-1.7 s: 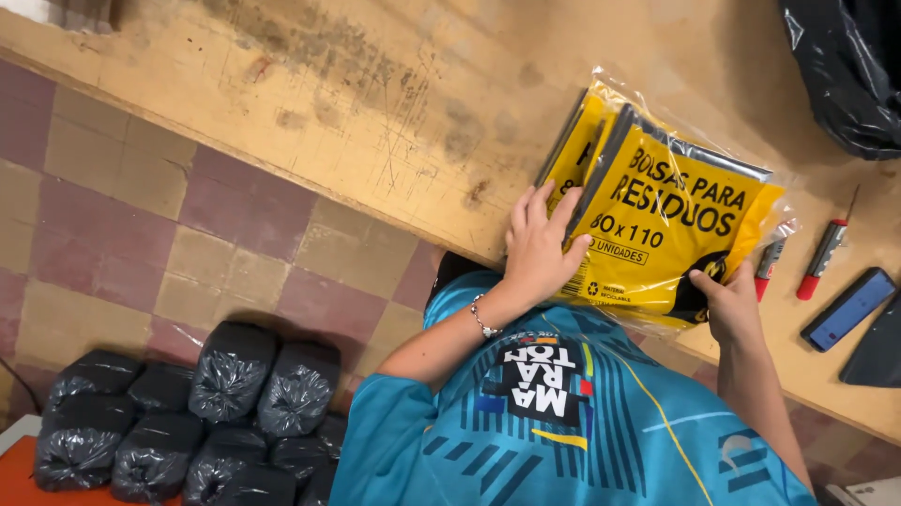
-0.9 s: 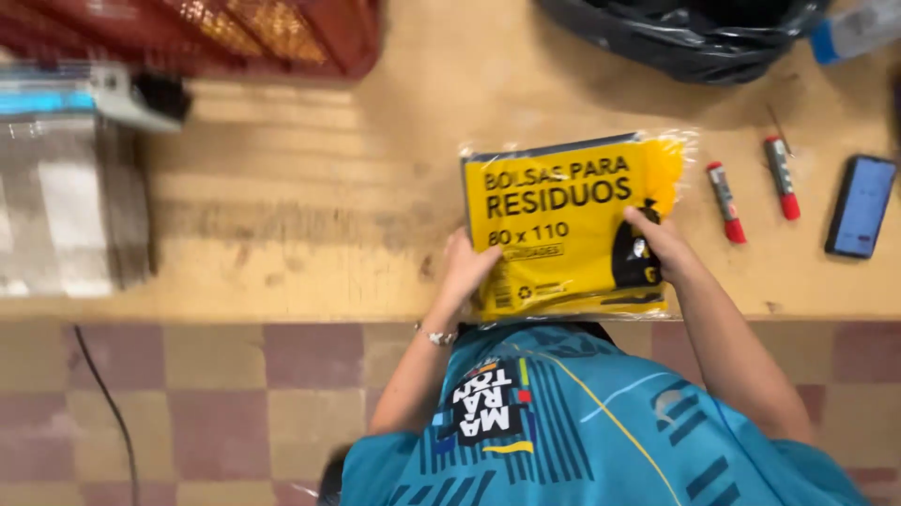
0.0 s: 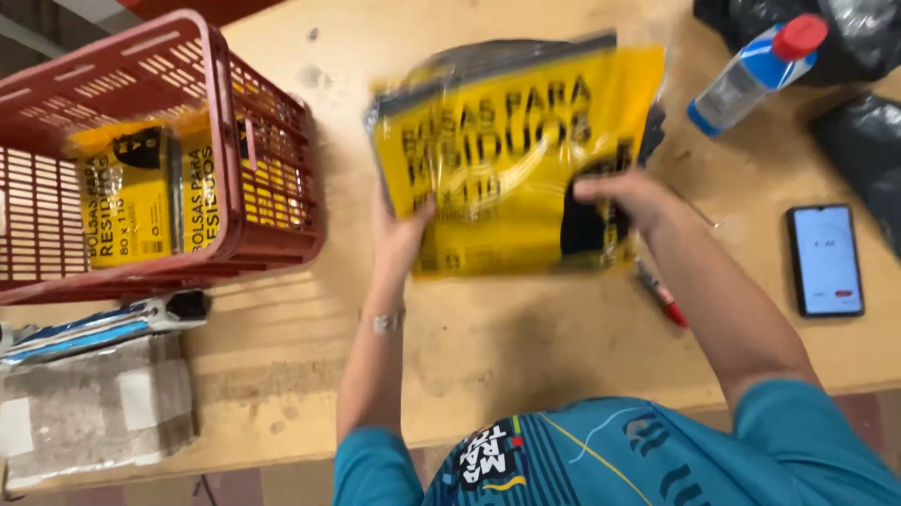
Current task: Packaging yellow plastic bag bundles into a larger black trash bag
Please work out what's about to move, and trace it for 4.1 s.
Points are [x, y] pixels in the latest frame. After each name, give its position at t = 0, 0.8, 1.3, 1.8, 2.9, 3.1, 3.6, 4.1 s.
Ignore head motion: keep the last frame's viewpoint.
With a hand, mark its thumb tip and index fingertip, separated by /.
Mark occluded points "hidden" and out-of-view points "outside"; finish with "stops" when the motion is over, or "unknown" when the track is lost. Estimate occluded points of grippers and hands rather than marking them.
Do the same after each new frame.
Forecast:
stack of yellow bag packs: [514, 162] [519, 147] [505, 285] [527, 298] [574, 279] [571, 280] [565, 271] [540, 307]
large black trash bag: [528, 59] [421, 197] [452, 367] [456, 315] [475, 279] [543, 236] [506, 260] [452, 274]
left hand: [435, 201]/[395, 164] [465, 279]/[450, 258] [407, 273]/[412, 279] [464, 214]/[470, 199] [466, 343]/[468, 321] [543, 234]/[539, 220] [621, 390]/[612, 377] [544, 404]/[520, 393]
right hand: [559, 188]/[575, 173] [558, 142]/[566, 137] [549, 278]/[562, 256] [550, 289]/[570, 267] [569, 256]/[577, 245] [554, 258]/[564, 246] [535, 275]/[551, 264] [508, 293]/[512, 285]

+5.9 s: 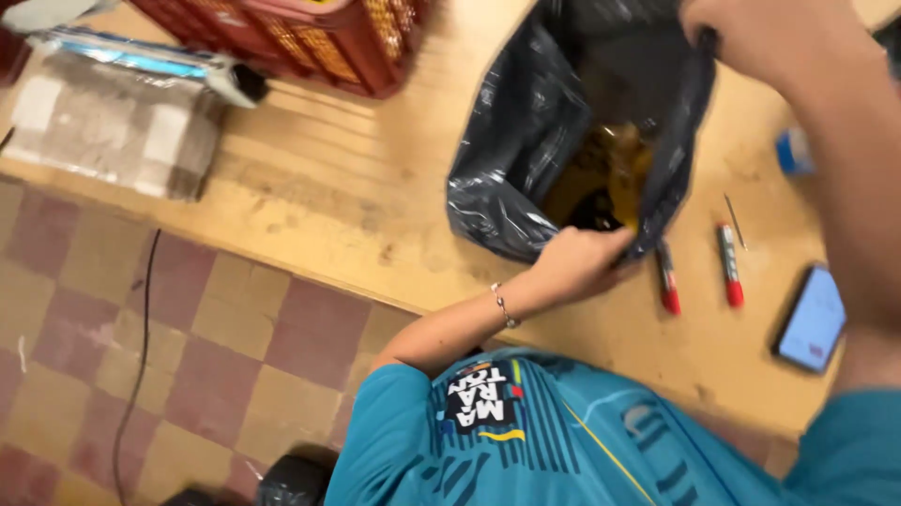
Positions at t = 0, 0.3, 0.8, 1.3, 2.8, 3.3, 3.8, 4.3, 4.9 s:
large black trash bag: [577, 126] [617, 154] [628, 162] stops
stack of yellow bag packs: [313, 32] [313, 32] outside outside outside outside outside [272, 157] [351, 174]
left hand: [639, 268]/[620, 250] [481, 227]/[479, 210] [173, 134]/[175, 129] [172, 139]/[179, 139] [166, 139]/[169, 137] [185, 121]/[187, 120] [148, 33]/[223, 7] [240, 184]/[257, 184] [296, 181]/[277, 173]
right hand: [724, 50]/[734, 37] [565, 63]/[540, 42] outside outside outside outside unknown

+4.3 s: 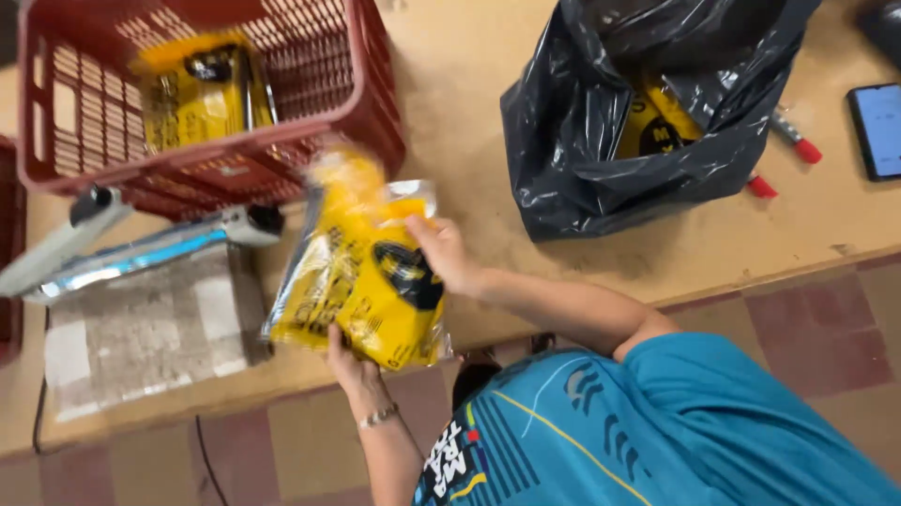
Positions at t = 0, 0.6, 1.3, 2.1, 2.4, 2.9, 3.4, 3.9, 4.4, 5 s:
stack of yellow bag packs: [363, 274] [438, 249] [447, 238] [458, 248] [459, 243] [458, 245] [444, 237] [452, 241] [462, 257] [462, 257]
left hand: [330, 320]/[339, 312] [364, 290]/[340, 294] [380, 305]/[375, 317] [437, 310]/[423, 297] [390, 298]/[383, 306] [404, 294]/[394, 306] [372, 288]/[350, 296] [374, 282]/[343, 270] [198, 306]/[204, 319] [209, 300]/[211, 324]
right hand: [393, 217]/[394, 241] [501, 255]/[509, 224] [435, 254]/[436, 217] [468, 215]/[472, 191] [467, 221]/[472, 209] [460, 217]/[470, 201] [458, 216]/[481, 192] [458, 239]/[490, 215] [212, 109]/[213, 109] [236, 98]/[259, 98]

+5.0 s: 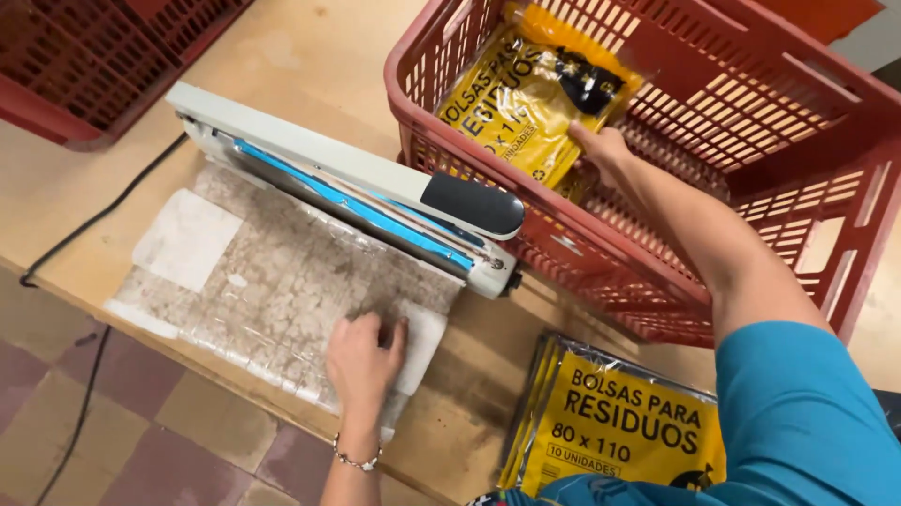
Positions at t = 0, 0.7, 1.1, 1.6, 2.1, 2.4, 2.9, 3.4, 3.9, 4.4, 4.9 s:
stack of yellow bag packs: [619, 429] [619, 429] [619, 429] [619, 429] [607, 420] [629, 425] [633, 427] [634, 427] [581, 405] [562, 425] [581, 459]
yellow bag pack: [532, 98] [883, 232] [760, 503] [657, 477] [665, 485] [660, 489] [654, 483] [653, 481] [630, 451] [614, 475] [621, 492]
left hand: [404, 322]/[381, 345] [500, 383]/[474, 377] [596, 447]/[577, 416] [576, 445]/[559, 406] [574, 444]/[565, 418] [571, 432]/[556, 399] [573, 440]/[565, 413] [573, 436]/[556, 407] [552, 417]/[515, 398] [537, 443]/[511, 410] outside/[463, 480]
right hand: [566, 122]/[574, 134] outside outside outside [678, 478]/[697, 468] [698, 490]/[710, 475] [697, 492]/[706, 476] [686, 479]/[710, 469] [705, 473]/[709, 477] [679, 503]/[649, 505] [672, 453]/[685, 411]

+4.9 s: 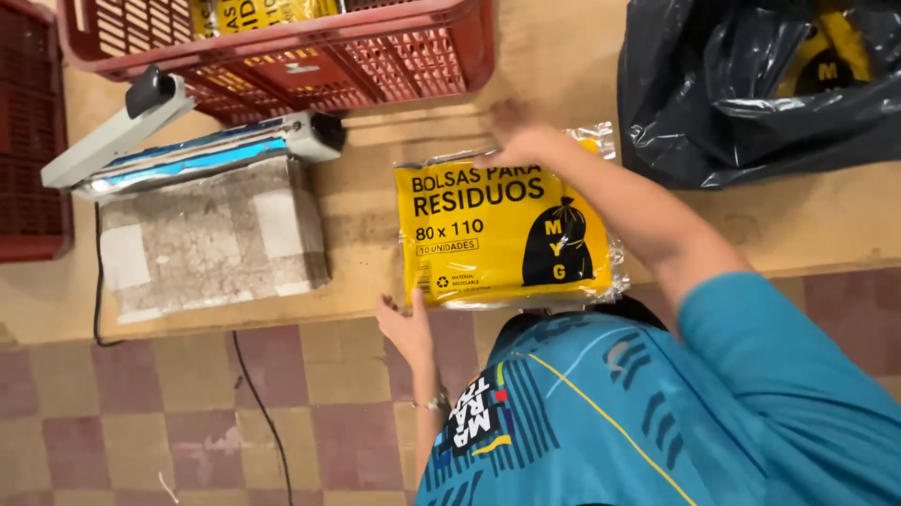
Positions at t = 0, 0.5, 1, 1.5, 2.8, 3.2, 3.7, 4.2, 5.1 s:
large black trash bag: [760, 87] [760, 87] [760, 87] [760, 87] [718, 74] [705, 80] [717, 105] [682, 116] [751, 92]
stack of yellow bag packs: [507, 232] [546, 275] outside outside [873, 87] outside outside outside outside
yellow bag pack: [507, 228] [565, 267] outside outside [899, 84] outside outside outside outside
left hand: [417, 292]/[383, 293] [489, 322]/[485, 311] [626, 178]/[589, 138] [853, 60]/[820, 55] [675, 206]/[659, 201] [758, 162]/[762, 131] [893, 107]/[842, 104] [879, 127]/[841, 121] [862, 137]/[887, 105]
right hand: [475, 167]/[483, 129] [526, 262]/[509, 245] [776, 190]/[759, 129] [794, 187]/[784, 188] [713, 129]/[732, 137] [690, 180]/[702, 199] [811, 194]/[826, 173] [786, 81]/[819, 16] outside/[887, 97]

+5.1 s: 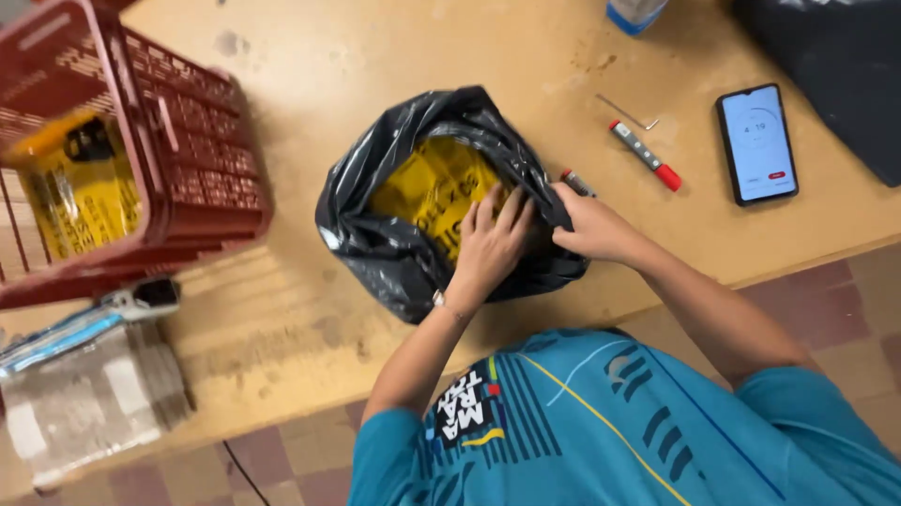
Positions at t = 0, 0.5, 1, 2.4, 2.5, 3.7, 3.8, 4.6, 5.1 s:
large black trash bag: [443, 204] [435, 198] [418, 210] [440, 162] [442, 158] [199, 313] [199, 313] hidden hidden
stack of yellow bag packs: [443, 197] [381, 279] [381, 279] [401, 168] [396, 166] hidden hidden hidden hidden
yellow bag pack: [443, 197] [381, 279] [381, 279] [401, 168] [396, 166] hidden hidden hidden hidden
stack of yellow bag packs: [77, 186] [77, 186] [77, 186] [77, 186] [77, 186] [77, 186] [77, 186] [167, 177] [142, 183]
left hand: [527, 232]/[532, 205] [343, 274]/[340, 269] [198, 209]/[173, 186] [405, 267]/[379, 248] [407, 264]/[383, 248] [117, 360]/[121, 359] [94, 361]/[98, 361] stops
right hand: [559, 227]/[545, 190] [481, 146]/[486, 86] [556, 92]/[542, 71] [399, 146]/[412, 127] [403, 146]/[414, 129] [60, 276]/[72, 255] [6, 231]/[27, 207] [157, 100]/[166, 92] [95, 114]/[131, 114]

